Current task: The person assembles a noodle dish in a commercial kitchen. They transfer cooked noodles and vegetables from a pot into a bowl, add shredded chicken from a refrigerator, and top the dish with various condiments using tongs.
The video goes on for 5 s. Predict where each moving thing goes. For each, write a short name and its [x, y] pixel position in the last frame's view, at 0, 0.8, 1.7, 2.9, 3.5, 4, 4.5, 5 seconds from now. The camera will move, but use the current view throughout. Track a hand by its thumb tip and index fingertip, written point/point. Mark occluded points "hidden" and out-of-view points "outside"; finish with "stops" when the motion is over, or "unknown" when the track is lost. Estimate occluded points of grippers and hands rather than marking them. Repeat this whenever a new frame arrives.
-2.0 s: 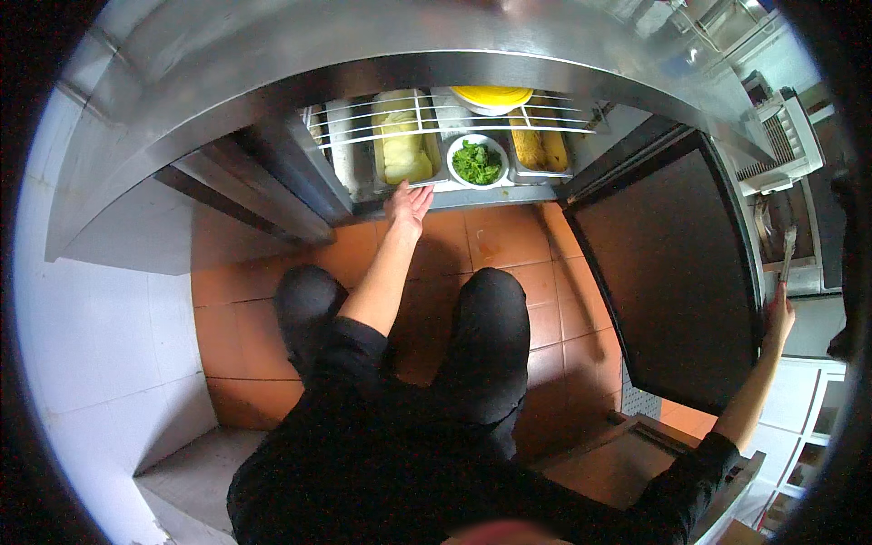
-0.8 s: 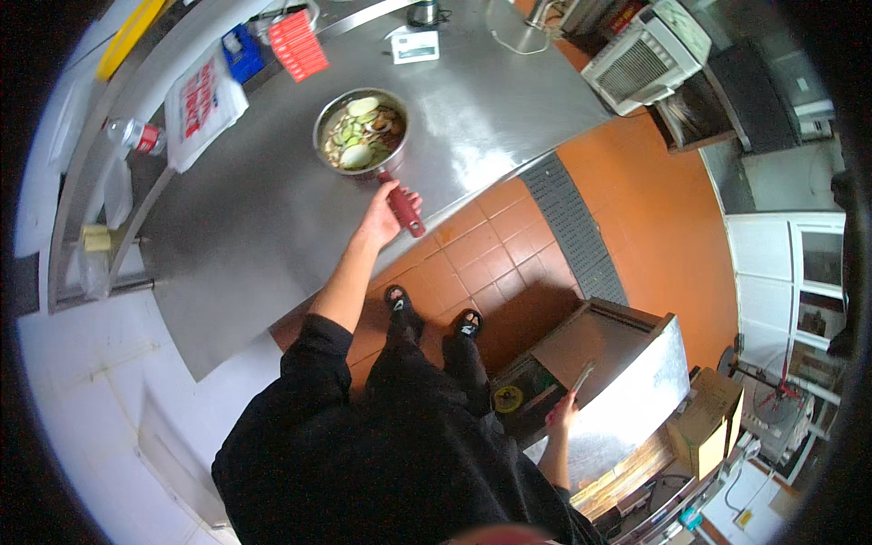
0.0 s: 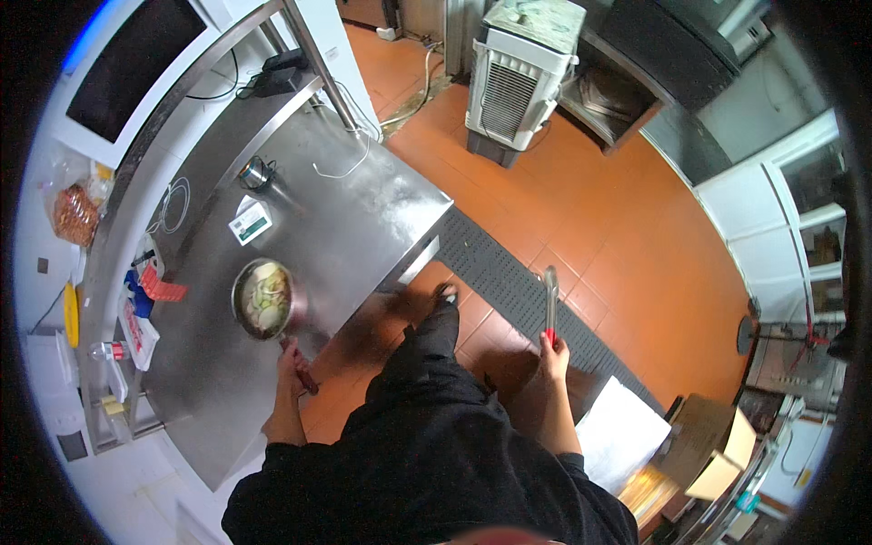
red-handled saucepan: [264, 298] [433, 50] outside outside outside outside outside outside
red-handled metal tongs: [550, 309] [606, 198] hidden hidden outside outside outside outside
noodle and vegetable mixture: [266, 298] [432, 52] outside outside outside outside outside outside
left hand: [289, 336]/[290, 351] [443, 90]/[440, 98] [381, 5]/[380, 9] outside [241, 5]/[240, 5] [227, 2]/[226, 4] outside/[217, 1] outside
right hand: [540, 339]/[541, 344] [599, 198]/[597, 211] [495, 54]/[495, 61] [349, 6]/[351, 9] outside outside outside outside

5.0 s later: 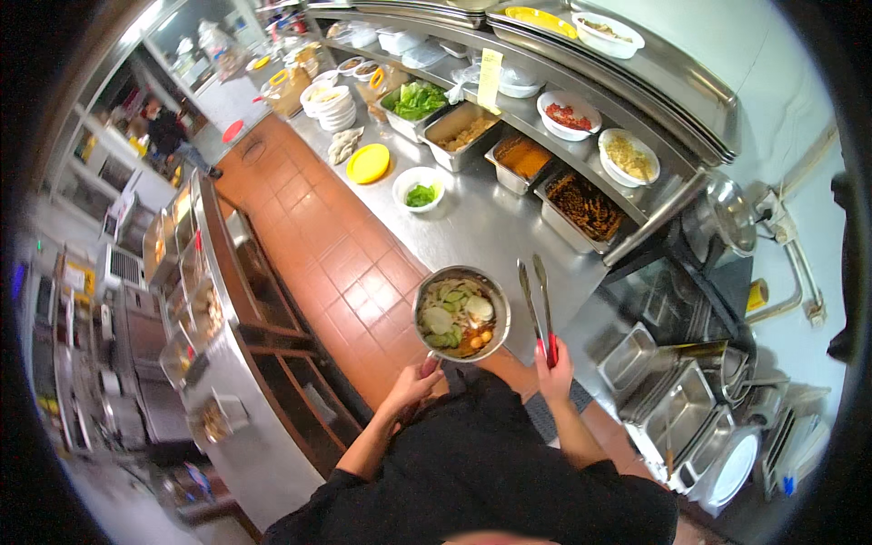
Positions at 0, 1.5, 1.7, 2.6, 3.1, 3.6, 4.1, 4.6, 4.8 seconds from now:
red-handled saucepan: [461, 315] [489, 237] [488, 230] [489, 255] [486, 224] [485, 224] [494, 212] [474, 220] [470, 217]
red-handled metal tongs: [540, 311] [473, 130] [480, 130] [481, 236] [500, 245] [505, 233] [489, 233] stops
noodle and vegetable mixture: [458, 317] [491, 231] [493, 227] [487, 250] [479, 221] [484, 222] [491, 210] [472, 218] [468, 216]
left hand: [441, 373]/[430, 385] [436, 244]/[437, 253] [434, 237]/[436, 246] [427, 265]/[418, 272] [421, 240]/[417, 247] [436, 255]/[432, 260] [451, 260]/[446, 265] [442, 261]/[436, 266] [439, 262]/[433, 266]
right hand: [539, 349]/[550, 337] [436, 142]/[440, 148] [443, 142]/[445, 148] [456, 245]/[469, 259] [492, 255]/[496, 268] [502, 256]/[507, 265] [499, 253]/[508, 260] [494, 257]/[502, 262] [489, 251]/[497, 258]

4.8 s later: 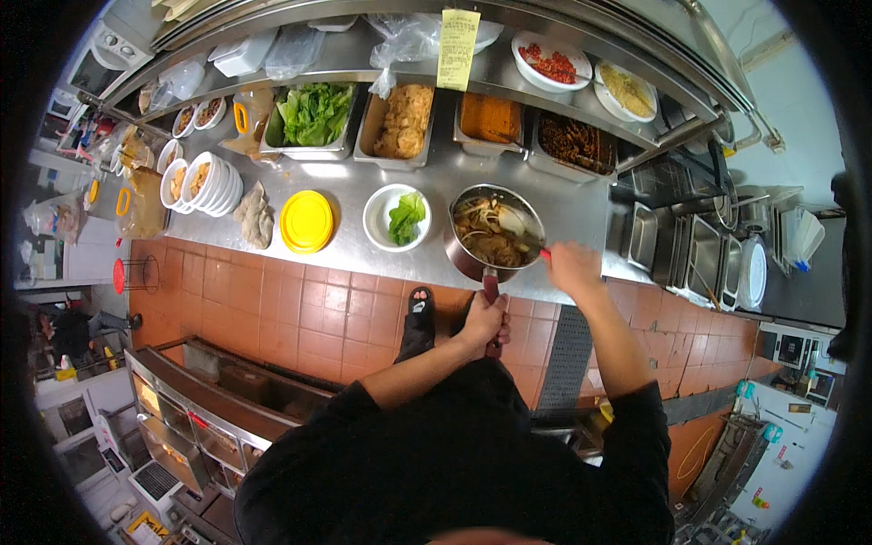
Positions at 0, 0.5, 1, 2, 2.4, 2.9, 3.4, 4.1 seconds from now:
red-handled metal tongs: [525, 236] [504, 247] [515, 232] [512, 231] [501, 235] [544, 253] [527, 225] [535, 231]
noodle and vegetable mixture: [492, 233] [496, 216] [496, 249] [493, 237] [500, 222] [501, 233] [502, 235] [512, 232]
left hand: [502, 293]/[495, 297] [495, 291]/[488, 296] [503, 300]/[498, 305] [498, 296]/[494, 305] [494, 288]/[488, 296] [498, 298]/[496, 304] [502, 301]/[498, 311] [515, 283]/[514, 286]
right hand: [541, 260]/[547, 259] [533, 265]/[538, 264] [531, 260]/[539, 260] [530, 263]/[535, 263] [533, 265]/[536, 269] [559, 268]/[559, 268] [549, 255]/[551, 257] [548, 242]/[558, 234]

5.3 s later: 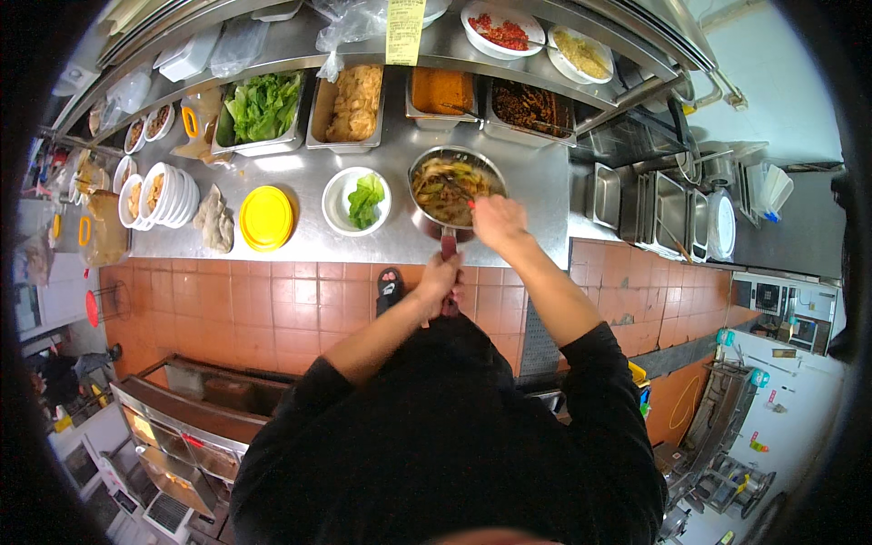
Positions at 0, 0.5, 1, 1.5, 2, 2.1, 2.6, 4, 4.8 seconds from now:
red-handled saucepan: [456, 192] [449, 192] [454, 200] [454, 207] [438, 229] stops
red-handled metal tongs: [459, 195] [479, 216] [465, 193] [488, 223] [464, 154] [465, 150] [476, 164] [450, 151] [439, 138]
noodle and vegetable mixture: [450, 189] [447, 195] [450, 200] [450, 208] [437, 228] stops
left hand: [458, 253]/[452, 258] [453, 258]/[448, 267] [461, 262]/[455, 271] [437, 276]/[433, 283] [421, 299]/[419, 301] [422, 300]/[420, 302] [421, 297]/[418, 301] stops
right hand: [487, 215]/[494, 217] [489, 220]/[499, 225] [491, 218]/[501, 219] [508, 239]/[513, 231] [487, 170]/[492, 165] [486, 170]/[491, 164] [494, 178]/[499, 176] [472, 149]/[478, 137] [462, 137]/[467, 128]

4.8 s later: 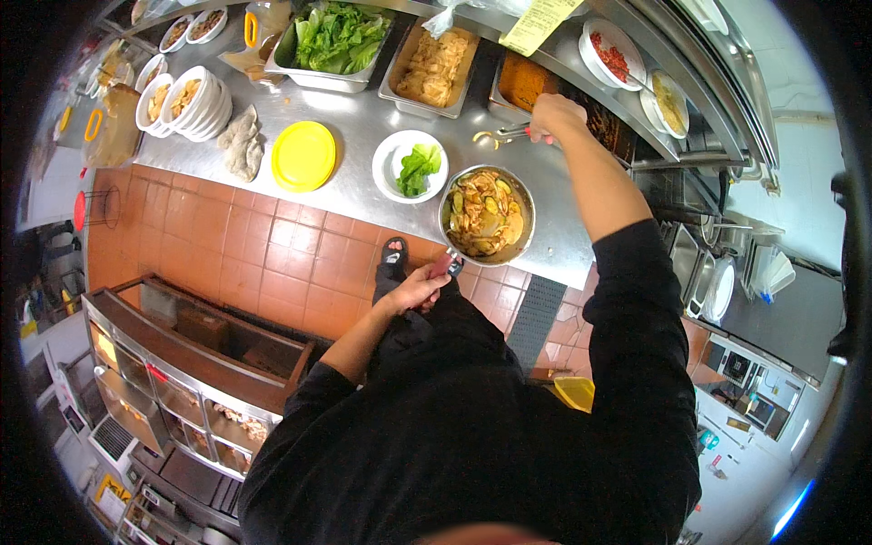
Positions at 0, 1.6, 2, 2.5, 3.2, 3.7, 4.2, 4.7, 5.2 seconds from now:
red-handled saucepan: [486, 215] [469, 167] [487, 190] [508, 199] [511, 182] [525, 203] [506, 212] [430, 193] [403, 190]
red-handled metal tongs: [515, 132] [603, 437] [601, 335] [538, 234] [510, 210] [548, 226] [548, 236] [493, 224] [427, 233]
noodle and vegetable mixture: [485, 214] [469, 169] [486, 192] [505, 201] [508, 187] [521, 208] [498, 211] [425, 195] [413, 187]
left hand: [450, 277]/[444, 279] [431, 219]/[418, 227] [456, 250]/[451, 249] [480, 253]/[482, 259] [483, 245]/[479, 254] [491, 258]/[486, 264] [463, 271]/[452, 284] [402, 267]/[394, 280] [383, 265]/[377, 279]
right hand: [539, 140]/[544, 132] [592, 442]/[584, 443] [580, 351]/[579, 348] [547, 259]/[553, 256] [533, 227]/[538, 228] [559, 243]/[563, 248] [560, 252]/[548, 260] [508, 238]/[490, 252] [455, 256]/[444, 269]

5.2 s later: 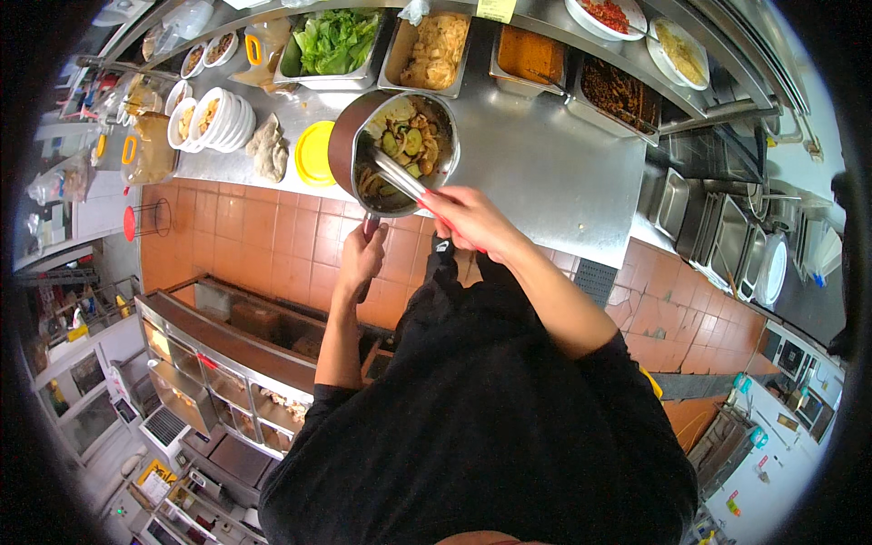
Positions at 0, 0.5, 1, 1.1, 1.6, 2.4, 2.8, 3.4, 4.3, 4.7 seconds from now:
red-handled saucepan: [396, 153] [364, 148] [373, 144] [375, 141] [379, 143] [366, 143] [364, 146] [360, 146] stops
red-handled metal tongs: [406, 183] [411, 201] [422, 192] [432, 193] [468, 188] [458, 192] [405, 175] [421, 170] [396, 187] [406, 184]
noodle and vegetable mixture: [406, 149] [377, 147] [404, 155] [411, 155] [427, 161] [411, 156] [410, 153] [410, 158] [421, 162] [418, 161]
left hand: [383, 224]/[379, 238] [362, 219]/[359, 235] [374, 214]/[366, 223] [376, 213]/[368, 221] [378, 217]/[370, 228] [371, 221]/[365, 231] [367, 227]/[361, 239] [357, 223]/[351, 234] stops
right hand: [434, 202]/[428, 218] [432, 216]/[437, 215] [445, 211]/[455, 213] [452, 210]/[462, 214] [486, 213]/[492, 218] [471, 216]/[475, 223] [422, 199]/[427, 206] [430, 185]/[437, 201] [420, 206]/[427, 217] [421, 203]/[428, 217]

